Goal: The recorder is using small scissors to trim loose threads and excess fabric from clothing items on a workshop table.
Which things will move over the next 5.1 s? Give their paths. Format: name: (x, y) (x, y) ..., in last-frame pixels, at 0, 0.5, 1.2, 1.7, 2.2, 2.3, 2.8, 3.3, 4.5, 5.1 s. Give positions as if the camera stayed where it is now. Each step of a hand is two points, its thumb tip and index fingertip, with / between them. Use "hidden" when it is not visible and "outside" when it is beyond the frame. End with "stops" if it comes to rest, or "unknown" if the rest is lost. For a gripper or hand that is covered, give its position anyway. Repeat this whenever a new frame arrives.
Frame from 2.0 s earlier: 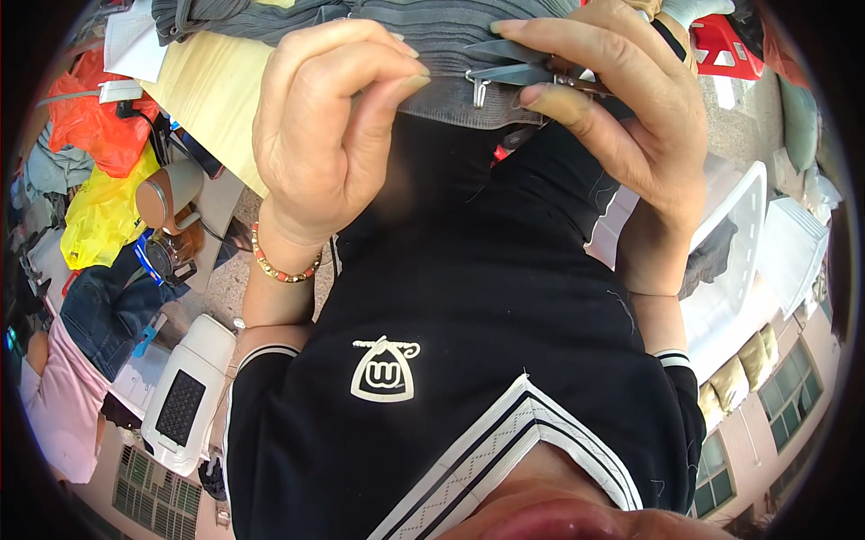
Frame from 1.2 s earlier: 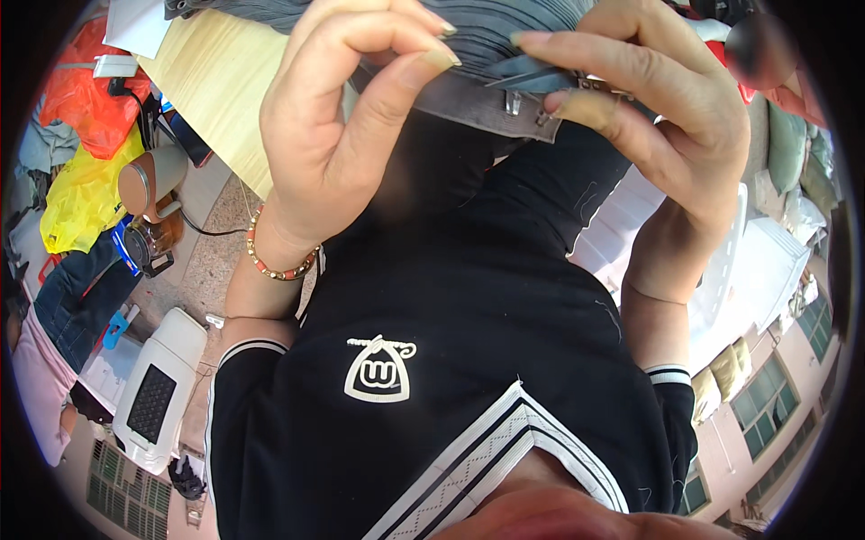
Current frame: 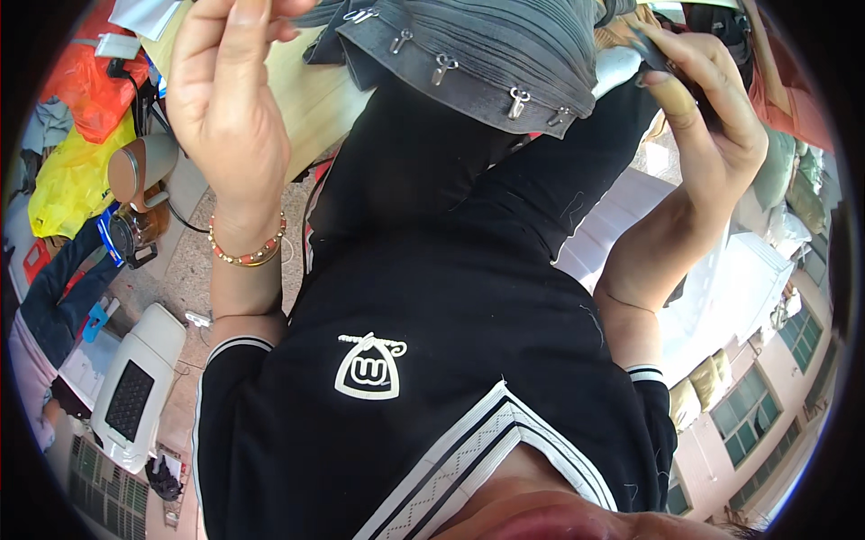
small thread scissors: (662, 62) (654, 139) (581, 129) (572, 122) (565, 111) (547, 107) (605, 114) (650, 124) (615, 62) (579, 65)
gray ribbed garment with hooks: (480, 43) (510, 59) (503, 49) (503, 40) (500, 40) (497, 40) (502, 56) (569, 21) (536, 17) (586, 15)
left hand: (218, 19)/outside (477, 94)/(528, 57) (500, 88)/(513, 78) (497, 93)/(513, 88) (478, 65)/(478, 52) (482, 67)/(478, 52) (450, 128)/(467, 86) (540, 82)/(561, 57) outside unknown
right hand: (649, 78)/(652, 38) (657, 178)/(682, 132) (571, 156)/(597, 102) (568, 147)/(589, 104) (554, 140)/(567, 69) (537, 131)/(540, 68) (624, 104)/(646, 68) (628, 142)/(635, 82) (592, 78)/(619, 27) (554, 91)/(578, 26)

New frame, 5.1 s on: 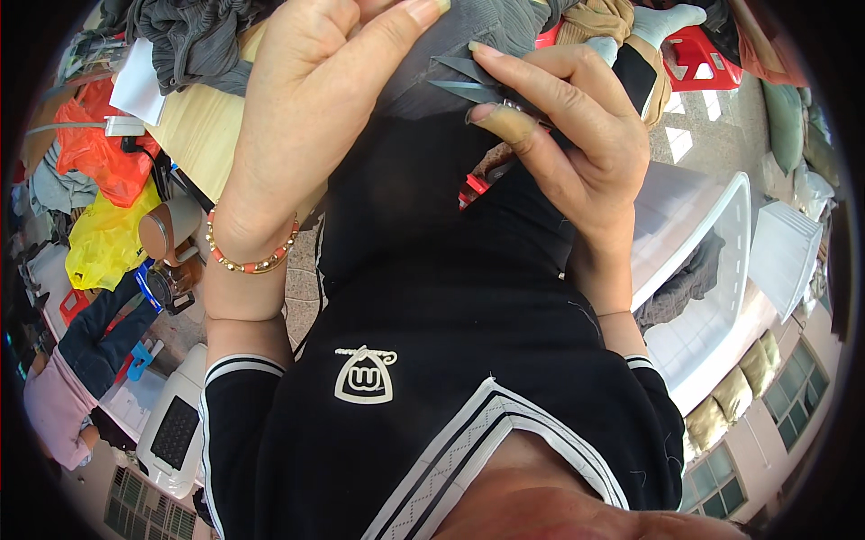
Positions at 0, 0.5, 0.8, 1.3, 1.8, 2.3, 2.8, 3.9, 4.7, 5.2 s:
small thread scissors: (497, 92) (509, 97) (503, 97) (508, 81) (525, 81) (514, 81) (499, 84) (486, 95) (554, 31) (741, 113)
gray ribbed garment with hooks: (430, 65) (441, 55) (437, 52) (434, 48) (440, 51) (435, 53) (428, 57) (427, 69) (433, 64) (556, 88)
left hand: outside (403, 2)/outside (388, 10)/outside (389, 17)/outside (379, 18)/outside (376, 20)/outside (370, 16)/outside (420, 17)/outside (363, 3)/outside (456, 53)/(477, 54)
right hand: (484, 123)/(480, 55) (501, 126)/(494, 68) (490, 124)/(487, 64) (483, 112)/(490, 50) (499, 110)/(515, 43) (490, 102)/(499, 42) (482, 99)/(491, 45) (485, 119)/(465, 66) (493, 55)/(502, 46) (712, 92)/(697, 90)

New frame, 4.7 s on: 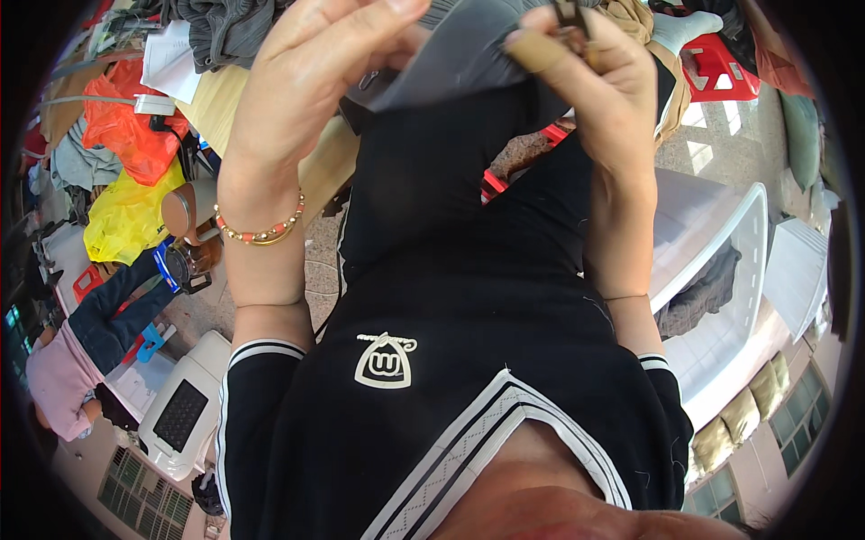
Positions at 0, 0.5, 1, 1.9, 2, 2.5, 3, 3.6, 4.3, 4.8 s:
small thread scissors: (570, 24) (748, 102) (727, 104) (687, 111) (686, 110) (694, 111) (690, 100) (694, 102) (691, 109) (637, 95)
gray ribbed garment with hooks: (459, 51) (578, 74) (488, 67) (582, 61) (582, 59) (591, 60) (586, 62) (599, 71) (592, 73) (564, 68)
left hand: outside (480, 33)/(499, 38) (417, 46)/(420, 31) (527, 87)/(539, 66) (524, 89)/(542, 66) (526, 77)/(527, 59) (535, 75)/(546, 59) (541, 88)/(569, 63) (543, 64)/(554, 59) (539, 58)/(542, 50)
right hand: (515, 45)/(523, 38) (719, 82)/(706, 81) (608, 47)/(606, 50) (668, 111)/(663, 99) (667, 100)/(662, 90) (673, 115)/(666, 99) (637, 89)/(640, 80) (680, 125)/(675, 116) (685, 121)/(678, 113) (603, 89)/(627, 56)

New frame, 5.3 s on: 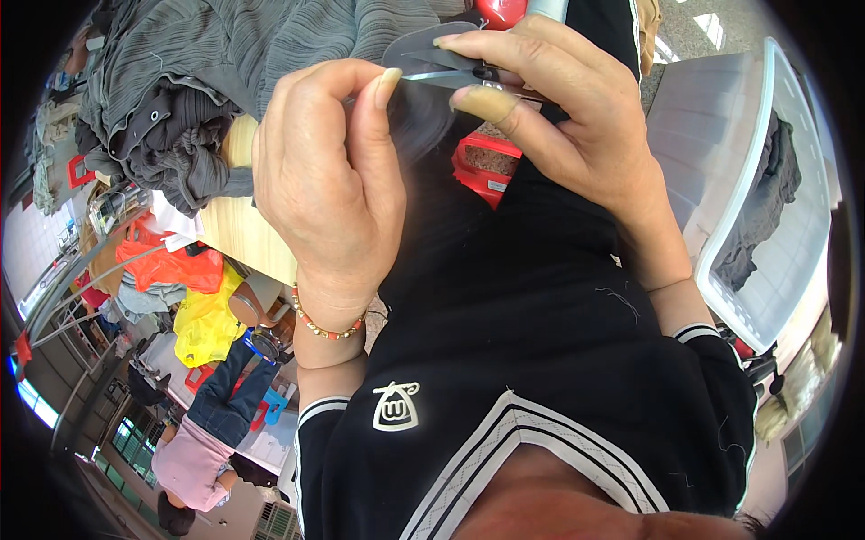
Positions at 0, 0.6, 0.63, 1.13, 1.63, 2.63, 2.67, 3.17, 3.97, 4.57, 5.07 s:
small thread scissors: (480, 76) (479, 70) (472, 71) (497, 70) (472, 98) (453, 108) (453, 108) (447, 115) (466, 94) (455, 90) (408, 141)
gray ribbed garment with hooks: (412, 61) (419, 82) (412, 84) (373, 121) (390, 103) (389, 108) (388, 108) (386, 129) (357, 137) (336, 151) (324, 165)
left hand: (380, 81)/(371, 82) (388, 82)/(376, 84) (384, 84)/(373, 86) (268, 128)/(256, 106) (360, 142)/(355, 115) (350, 137)/(349, 125) (353, 136)/(351, 127) (349, 109)/(338, 106) (173, 171)/(215, 158) (254, 190)/(259, 172) (281, 197)/(284, 183)
right hand: (470, 103)/(444, 44) (464, 84)/(470, 35) (466, 86)/(463, 35) (483, 102)/(467, 43) (460, 126)/(437, 68) (435, 138)/(417, 99) (439, 139)/(420, 93) (438, 147)/(416, 73) (457, 130)/(432, 64) (450, 113)/(414, 71) (415, 168)/(362, 123)

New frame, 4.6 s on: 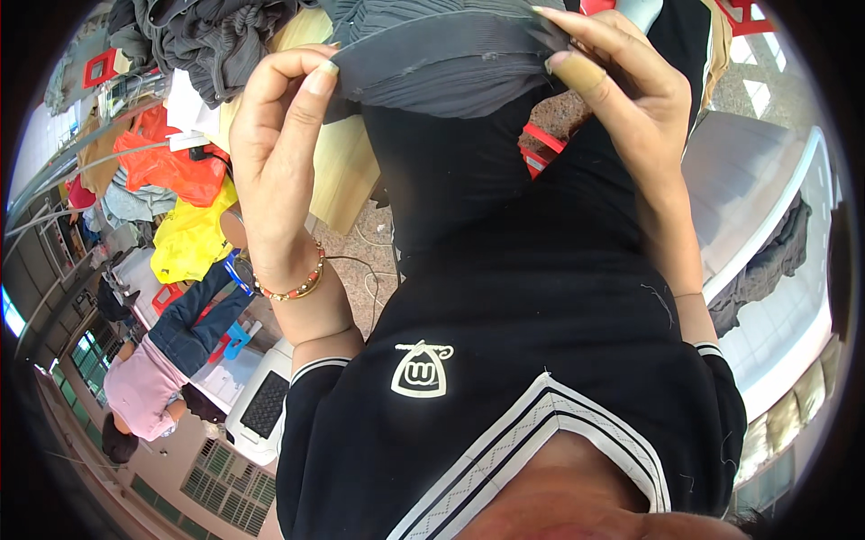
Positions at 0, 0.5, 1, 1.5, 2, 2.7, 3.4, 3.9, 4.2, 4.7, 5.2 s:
small thread scissors: (570, 47) (523, 70) (557, 78) (536, 93) (524, 90) (532, 49) (541, 41) (529, 55) (527, 57) (522, 61) (537, 59)
gray ribbed garment with hooks: (432, 57) (425, 61) (452, 55) (445, 68) (432, 65) (423, 21) (440, 26) (426, 41) (419, 42) (423, 45) (438, 23)
left hand: (320, 70)/(329, 55) (362, 77)/(366, 68) (386, 69)/(386, 56) (392, 88)/(361, 74) (376, 73)/(346, 55) (341, 21)/(330, 7) (341, 20)/(338, 3) (342, 31)/(351, 10) (356, 34)/(366, 9) (360, 32)/(368, 7) (418, 86)/(419, 45)
right hand: (556, 66)/(539, 15) (514, 100)/(487, 33) (541, 106)/(522, 39) (518, 131)/(500, 54) (506, 124)/(489, 43) (512, 93)/(505, 7) (523, 65)/outside (511, 89)/(495, 14) unknown

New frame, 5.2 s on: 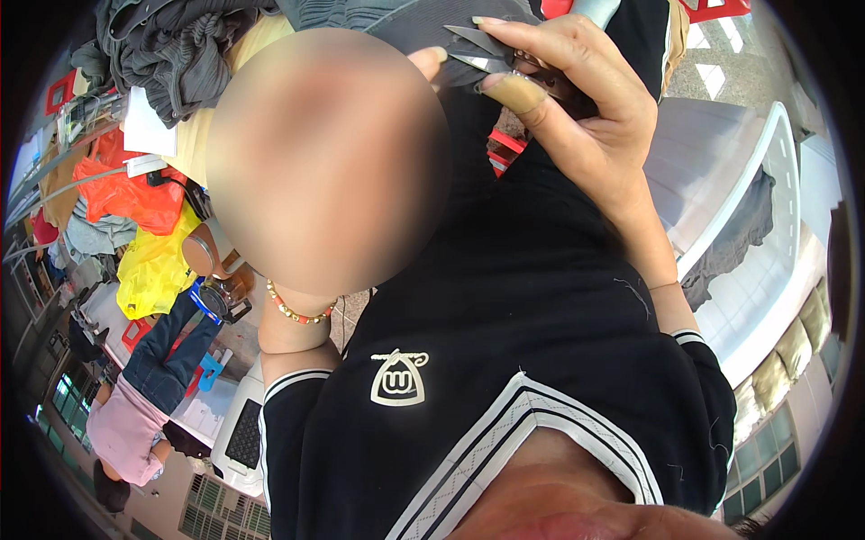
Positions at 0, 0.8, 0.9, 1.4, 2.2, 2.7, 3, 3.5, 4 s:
small thread scissors: (516, 61) (514, 66) (516, 62) (515, 59) (525, 49) (486, 58) (488, 60) (481, 61) (476, 60)
gray ribbed garment with hooks: (419, 24) (433, 30) (435, 28) (434, 21) (379, 41) (402, 32) (396, 40) stops
left hand: (398, 90)/(406, 46) (386, 57)/(396, 30) (384, 57)/(394, 31) (392, 36)/(382, 27) (221, 83)/(238, 54) (369, 80)/(368, 50) (361, 74)/(355, 64) stops
right hand: (492, 92)/(482, 28) (497, 91)/(489, 26) (496, 91)/(487, 25) (492, 88)/(482, 23) (508, 79)/(495, 10) (478, 95)/(461, 27) (483, 100)/(449, 35) (485, 102)/(447, 35) (482, 100)/(453, 22)

